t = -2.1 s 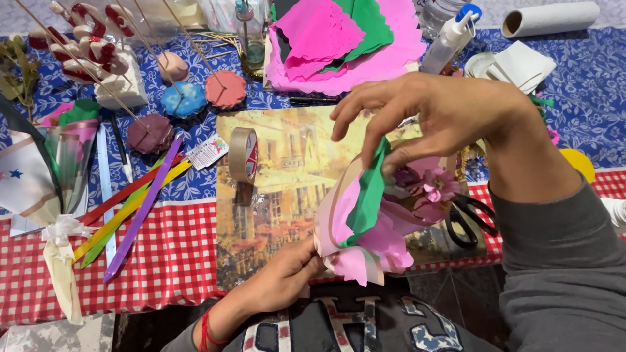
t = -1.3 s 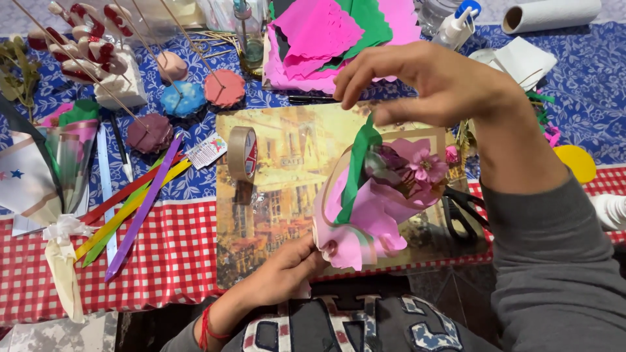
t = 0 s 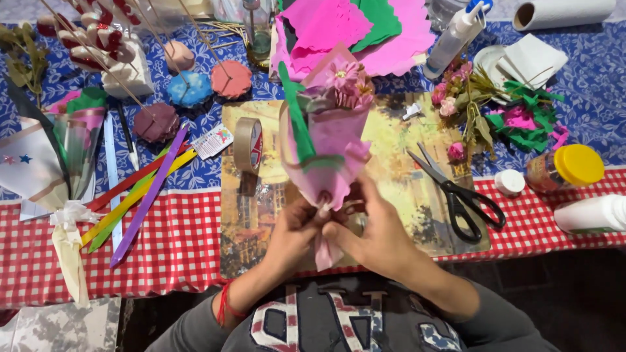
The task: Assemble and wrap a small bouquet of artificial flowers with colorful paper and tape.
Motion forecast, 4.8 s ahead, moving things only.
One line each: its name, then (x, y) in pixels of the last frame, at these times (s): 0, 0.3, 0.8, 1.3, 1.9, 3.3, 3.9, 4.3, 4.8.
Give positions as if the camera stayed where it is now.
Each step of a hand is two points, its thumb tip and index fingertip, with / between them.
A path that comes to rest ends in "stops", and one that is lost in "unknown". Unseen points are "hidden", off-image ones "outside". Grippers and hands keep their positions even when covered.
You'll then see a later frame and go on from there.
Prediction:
pink and green wrapped flower bouquet: (325, 149) (333, 145) (334, 150) (329, 146) (326, 142) (353, 165) (355, 171) (375, 210) (366, 214)
left hand: (328, 212)/(333, 206) (335, 214)/(343, 208) (339, 217)/(342, 214) (333, 215)/(337, 214) (331, 214)/(334, 210) (336, 233)/(340, 233) (332, 235)/(340, 228) (328, 252)/(335, 256) (334, 261)/(341, 259)
right hand: (323, 229)/(344, 169) (344, 198)/(339, 186) (362, 177)/(373, 172) (400, 176)/(396, 172) (348, 193)/(353, 192) (452, 127)/(354, 137) (468, 83)/(381, 75) (601, 283)/(415, 158) (461, 205)/(392, 172)

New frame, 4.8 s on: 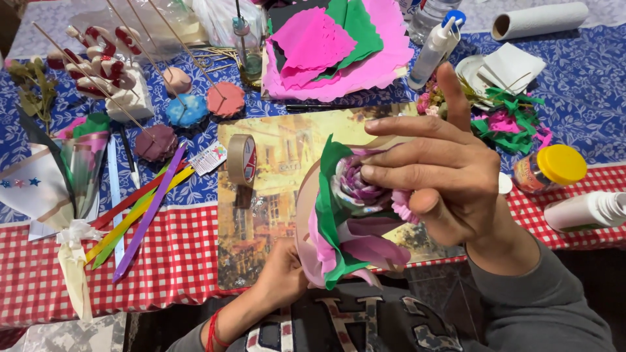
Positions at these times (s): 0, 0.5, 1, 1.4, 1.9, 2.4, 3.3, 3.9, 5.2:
pink and green wrapped flower bouquet: (352, 217) (339, 194) (333, 168) (322, 168) (314, 166) (312, 168) (314, 164) (313, 167) (338, 174)
left hand: (329, 267)/(336, 265) (318, 249)/(322, 247) (327, 230)/(334, 228) (326, 216)/(316, 224) (326, 217)/(311, 223) (315, 218)/(310, 213) (316, 236)/(323, 216) (320, 247)/(329, 225) (313, 239)/(311, 232)
right hand: (415, 198)/(365, 175) (577, 136)/(481, 70) (378, 99)/(328, 113) (387, 99)/(336, 120) (407, 104)/(383, 102) (340, 217)/(336, 214) (339, 220)/(339, 230) (341, 222)/(342, 231) (363, 202)/(348, 193)

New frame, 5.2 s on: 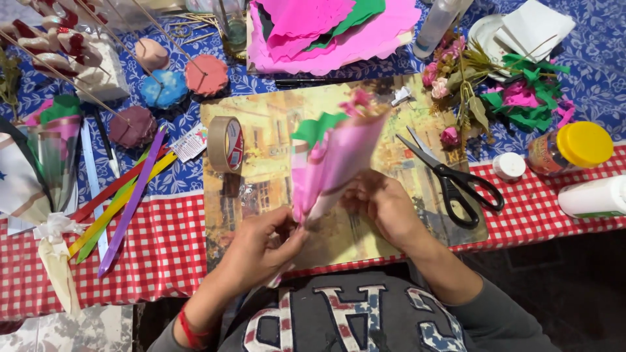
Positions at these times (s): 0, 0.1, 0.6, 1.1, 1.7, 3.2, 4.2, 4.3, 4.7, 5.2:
pink and green wrapped flower bouquet: (331, 161) (338, 172) (333, 174) (323, 177) stops
white sticker with colorful logo: (190, 143) (190, 143) (190, 143) (190, 143) (201, 137) (326, 231) (321, 239) stops
left hand: (303, 234)/(301, 226) (300, 241)/(302, 231) (286, 224)/(285, 213) (284, 221)/(278, 218) (204, 145)/(191, 132) (329, 221)/(328, 212) (327, 226)/(329, 220) stops
right hand: (359, 191)/(343, 181) (377, 180)/(362, 170) (414, 144)/(374, 148) (418, 158)/(394, 153) (440, 157)/(430, 148) (349, 215)/(344, 196) (346, 217)/(340, 206) (345, 219)/(341, 207) (344, 222)/(342, 209) (343, 224)/(342, 212)

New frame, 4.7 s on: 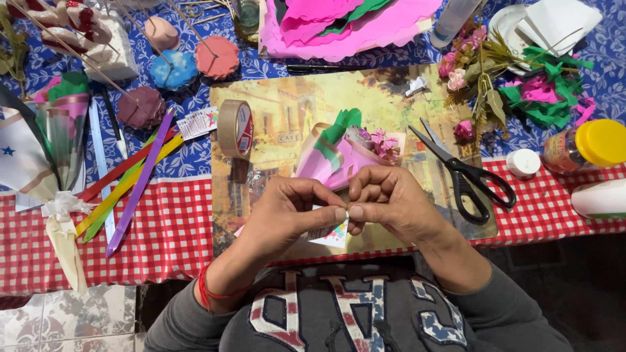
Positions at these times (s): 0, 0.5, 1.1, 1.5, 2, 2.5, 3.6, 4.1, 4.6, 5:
pink and green wrapped flower bouquet: (338, 158) (338, 158) (338, 158) (338, 158) (338, 158) (338, 158) (338, 158) (331, 159) (350, 144) (342, 136)
white sticker with colorful logo: (330, 228) (329, 228) (331, 219) (330, 219) (315, 212) (298, 204) (340, 217) (428, 193) (493, 206) (477, 139)
white sticker backing paper: hidden hidden hidden hidden (338, 231) (579, 51) (410, 56) stops
left hand: (340, 214)/(341, 210) (339, 215)/(342, 210) (338, 207)/(340, 204) (338, 208)/(340, 206) (339, 220)/(351, 211) (309, 218)/(300, 202) (327, 223)/(329, 176) (279, 200)/(282, 185) (306, 223)/(317, 216) (325, 217)/(328, 224)
right hand: (357, 209)/(355, 196) (356, 211)/(355, 199) (353, 201)/(367, 190) (353, 200)/(371, 190) (352, 206)/(366, 194) (608, 43)/(602, 42) (353, 223)/(354, 210) (430, 192)/(434, 190) (500, 196)/(513, 181) (454, 146)/(470, 121)

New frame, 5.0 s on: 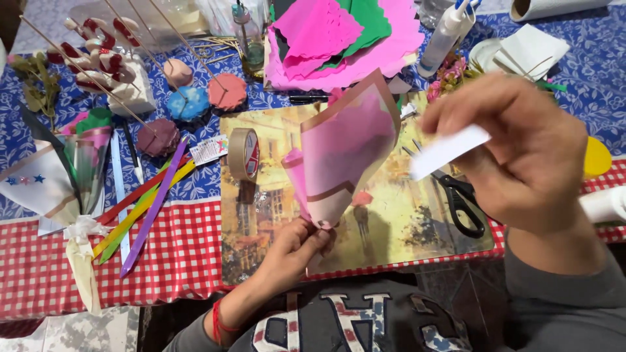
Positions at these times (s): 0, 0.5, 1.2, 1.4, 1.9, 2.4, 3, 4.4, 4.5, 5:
pink and green wrapped flower bouquet: (338, 156) (343, 157) (336, 158) (336, 162) (335, 163) (331, 166) (340, 169) stops
white sticker with colorful logo: (449, 152) (411, 25) (357, 150) (354, 150) (352, 150) (352, 146) (359, 158) stops
left hand: (325, 232)/(329, 239) (330, 235)/(336, 237) (327, 234)/(334, 238) (329, 236)/(335, 241) (330, 236)/(336, 240) (330, 236)/(333, 243) (331, 238)/(332, 249) (328, 236)/(325, 249) stops
right hand: (430, 158)/(439, 136) (378, 78)/outside (381, 144)/(367, 121) (374, 143)/(383, 100) (362, 146)/(371, 101) (343, 155)/(366, 109) (339, 165)/(375, 61) (362, 175)/(370, 58) (367, 171)/(375, 54) (364, 171)/(351, 55)

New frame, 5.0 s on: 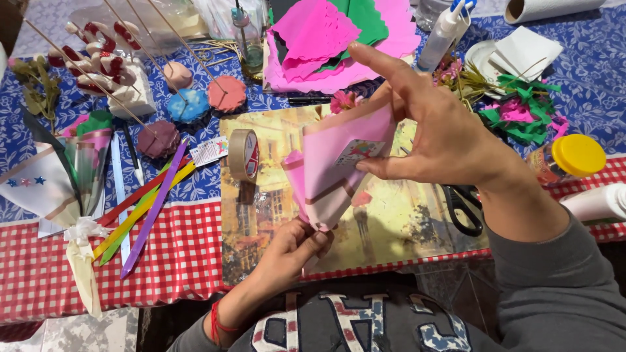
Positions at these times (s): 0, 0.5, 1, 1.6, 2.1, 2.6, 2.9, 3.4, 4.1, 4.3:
white sticker with colorful logo: (359, 154) (363, 157) (362, 154) (361, 159) (364, 157) (370, 167) (367, 166) (371, 162) (371, 168) (372, 167)
right hand: (363, 169)/(349, 56) (374, 134)/(385, 16) (375, 158)/(371, 48) (352, 147)/(346, 57) (398, 121)/(412, 75) (380, 153)/(383, 81) (367, 155)/(367, 86) (344, 184)/(364, 53) (374, 197)/(350, 71) (372, 192)/(353, 70)

